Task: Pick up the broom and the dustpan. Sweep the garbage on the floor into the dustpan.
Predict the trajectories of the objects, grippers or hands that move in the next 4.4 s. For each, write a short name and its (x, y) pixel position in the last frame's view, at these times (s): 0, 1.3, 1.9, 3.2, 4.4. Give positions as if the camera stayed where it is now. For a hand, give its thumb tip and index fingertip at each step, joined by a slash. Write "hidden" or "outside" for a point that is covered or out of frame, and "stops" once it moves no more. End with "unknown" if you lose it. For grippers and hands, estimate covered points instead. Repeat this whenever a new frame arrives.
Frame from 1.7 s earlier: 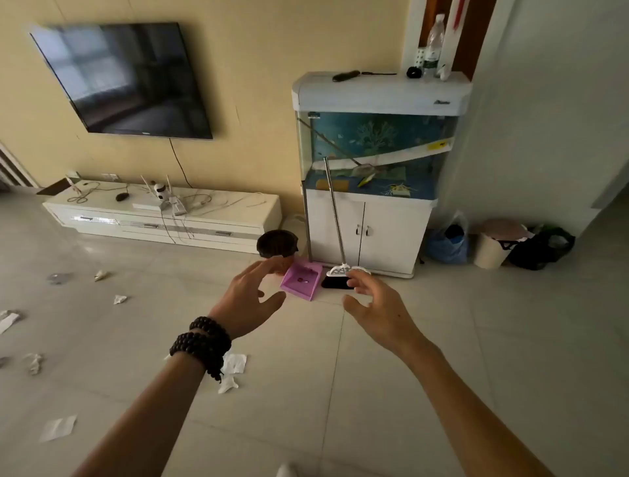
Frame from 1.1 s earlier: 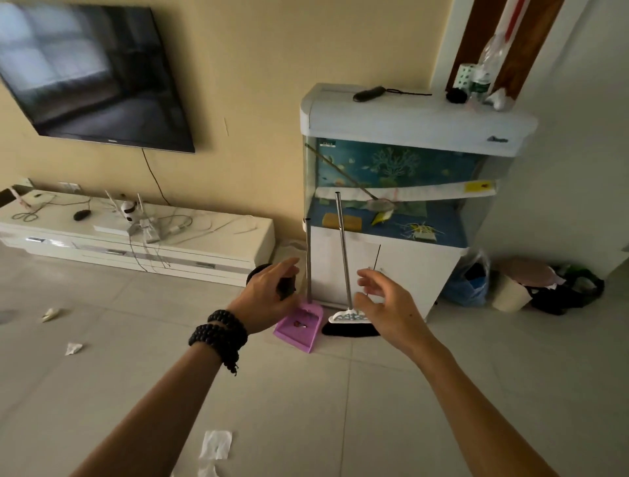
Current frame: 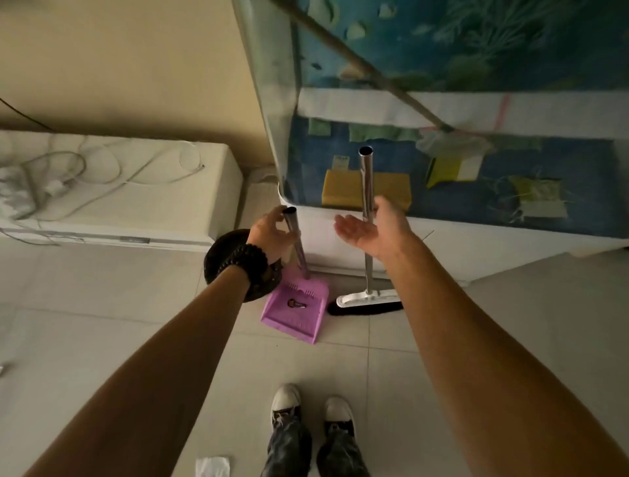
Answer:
broom with metal handle and white head: (369, 261) (356, 317) (265, 444) outside outside
pink long-handled dustpan: (296, 304) (274, 354) outside outside outside
flat white tissue: (212, 467) (212, 467) hidden outside outside
left hand: (295, 234)/(289, 213) (172, 400)/(179, 418) outside outside outside
right hand: (369, 201)/(356, 206) (361, 385)/(362, 390) outside outside outside

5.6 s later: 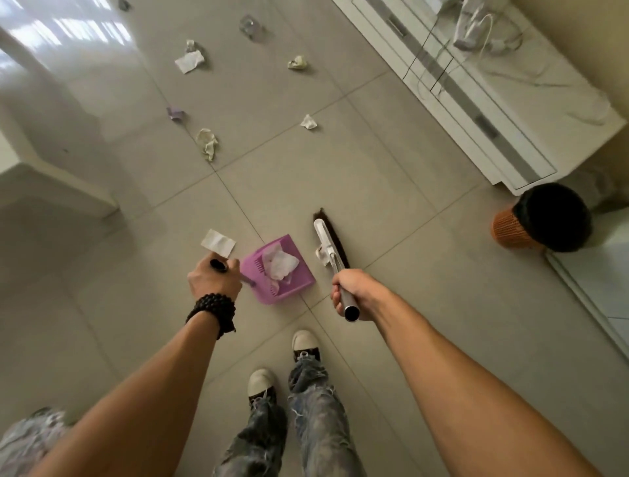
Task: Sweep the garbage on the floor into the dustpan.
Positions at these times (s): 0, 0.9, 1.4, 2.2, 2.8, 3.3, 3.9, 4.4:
broom with metal handle and white head: (336, 266) (153, 216) (86, 238) (71, 85) (123, 3) outside outside outside
pink long-handled dustpan: (276, 269) (81, 249) (24, 258) (27, 142) (57, 62) (54, 30) outside outside
crumpled white tissue scrap: (273, 286) (80, 267) (21, 275) (33, 160) (57, 75) hidden hidden hidden
folded white tissue: (283, 265) (75, 243) (13, 254) hidden hidden hidden hidden hidden
crumpled white paper: (323, 254) (204, 248) (167, 265) hidden hidden hidden hidden hidden
rectangular white paper slip: (218, 243) (153, 237) (59, 228) (36, 135) (65, 59) (35, 36) outside outside
long twisted yellowish tissue: (207, 144) (207, 144) (207, 144) (207, 144) (207, 144) outside outside outside
small purple wrapper: (176, 115) (176, 115) (176, 115) (176, 115) (176, 115) (176, 115) (176, 115) (185, 82)
left hand: (230, 263)/(233, 267) outside/(3, 241) outside outside outside/(1, 59) outside/(4, 27) outside outside
right hand: (337, 289)/(334, 283) (164, 244)/(155, 237) (95, 275)/(80, 270) (89, 115)/(73, 103) (134, 29)/(124, 14) outside outside outside

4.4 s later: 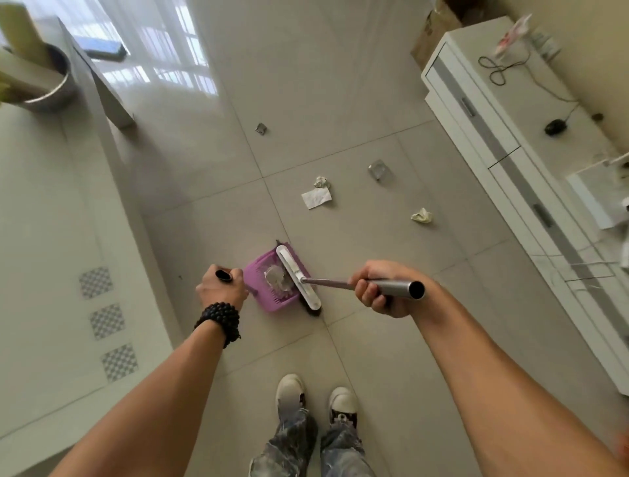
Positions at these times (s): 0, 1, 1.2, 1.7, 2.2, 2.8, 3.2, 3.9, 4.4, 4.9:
broom with metal handle and white head: (329, 283) (581, 280) (550, 274) (561, 182) (479, 172) (490, 121) (487, 75) (410, 90) (335, 96) (299, 76)
pink long-handled dustpan: (271, 279) (465, 257) (482, 255) (458, 196) (433, 162) (419, 136) (399, 96) (326, 108) (277, 121) (261, 109)
rectangular white paper slip: (330, 283) (474, 260) (492, 258) (466, 199) (440, 166) hidden hidden hidden hidden hidden
long twisted yellowish tissue: (276, 277) (464, 258) (481, 258) (457, 195) (431, 162) hidden hidden hidden hidden hidden
small purple wrapper: (330, 253) (482, 242) (498, 242) (466, 178) (436, 147) hidden hidden hidden hidden hidden
small white paper wad: (428, 286) (428, 286) (539, 258) (476, 186) hidden hidden hidden hidden hidden hidden
yellowish paper ball: (422, 216) (422, 216) (422, 216) (422, 216) (455, 154) (424, 131) (403, 92) (329, 105) (281, 117) (259, 104)
small clear plastic box: (378, 170) (378, 170) (378, 170) (378, 170) (378, 170) (378, 170) (378, 170) (378, 170) (326, 100) (269, 76)
flat white paper piece: (316, 198) (316, 198) (316, 198) (316, 198) (316, 198) (316, 198) (316, 198) (316, 198) (316, 198) (264, 67)
left hand: (234, 273)/(236, 277) (430, 235)/(434, 238) (447, 232)/(453, 235) (426, 181)/(426, 186) (412, 153)/(411, 157) (366, 125)/(371, 127) (347, 88)/(350, 90) (272, 92)/(278, 94) (238, 99)/(240, 109) (225, 97)/(227, 105)
right hand: (351, 287)/(355, 285) (571, 304)/(582, 298) (548, 295)/(561, 289) (556, 204)/(566, 199) (480, 191)/(480, 188) (498, 135)/(508, 132) (488, 100)/(494, 91) (406, 114)/(409, 103) (331, 122)/(332, 109) (309, 87)/(315, 70)

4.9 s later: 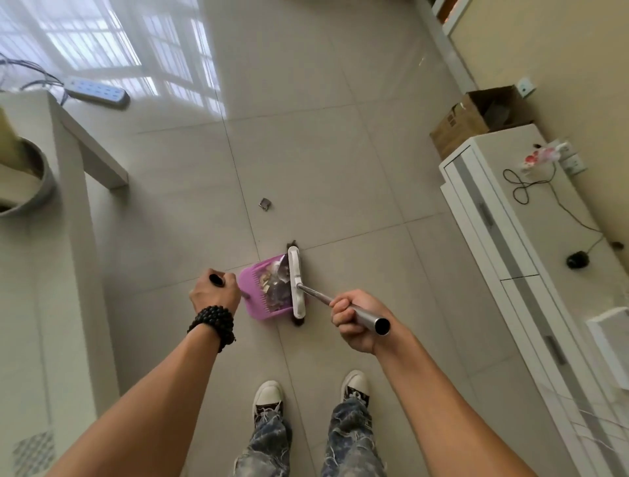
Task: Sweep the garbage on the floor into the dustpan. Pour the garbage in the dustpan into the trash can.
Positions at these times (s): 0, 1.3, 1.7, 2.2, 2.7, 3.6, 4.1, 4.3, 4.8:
broom with metal handle and white head: (319, 296) (251, 163) (267, 170) (390, 308) outside hidden hidden hidden hidden
pink long-handled dustpan: (267, 287) (226, 170) (231, 179) (325, 259) outside outside outside outside outside
yellowish paper ball: (266, 281) (233, 222) hidden hidden hidden hidden hidden hidden hidden
left hand: (226, 275)/(227, 280) (183, 166)/(186, 171) (192, 170)/(196, 179) (257, 239)/(263, 249) (542, 476)/outside outside outside outside outside
right hand: (331, 308)/(341, 301) (245, 190)/(239, 185) (277, 193)/(283, 181) (390, 341)/(411, 351) outside unknown

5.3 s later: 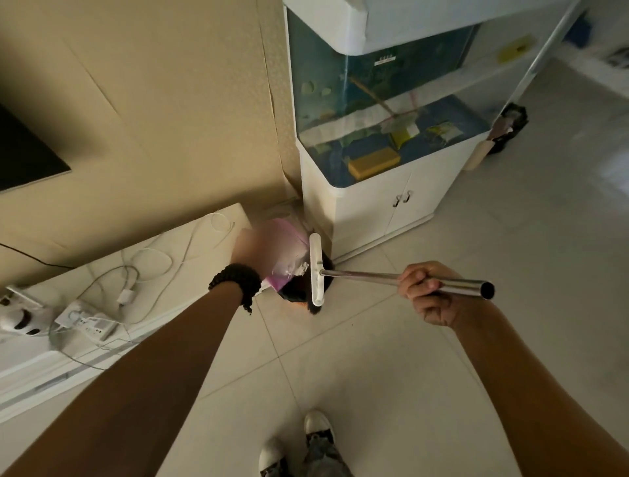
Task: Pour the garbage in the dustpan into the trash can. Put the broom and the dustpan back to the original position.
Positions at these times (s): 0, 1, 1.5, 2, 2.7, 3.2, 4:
broom with metal handle and white head: (359, 276) (355, 276) (362, 274) (365, 274) (386, 264) (431, 196) (388, 206)
pink long-handled dustpan: (284, 252) (289, 236) (294, 230) (302, 235) (362, 277) (410, 225) (383, 228)
left hand: (275, 235)/(276, 237) (268, 273)/(272, 270) (270, 269)/(274, 266) (276, 246)/(279, 243) (335, 197)/(336, 200) (383, 173)/(381, 179) (360, 194)/(360, 195)
right hand: (408, 279)/(415, 274) (397, 279)/(402, 270) (389, 273)/(397, 270) (395, 259)/(404, 258) (397, 180)/(394, 184) (436, 133)/(436, 139) (379, 169)/(379, 171)

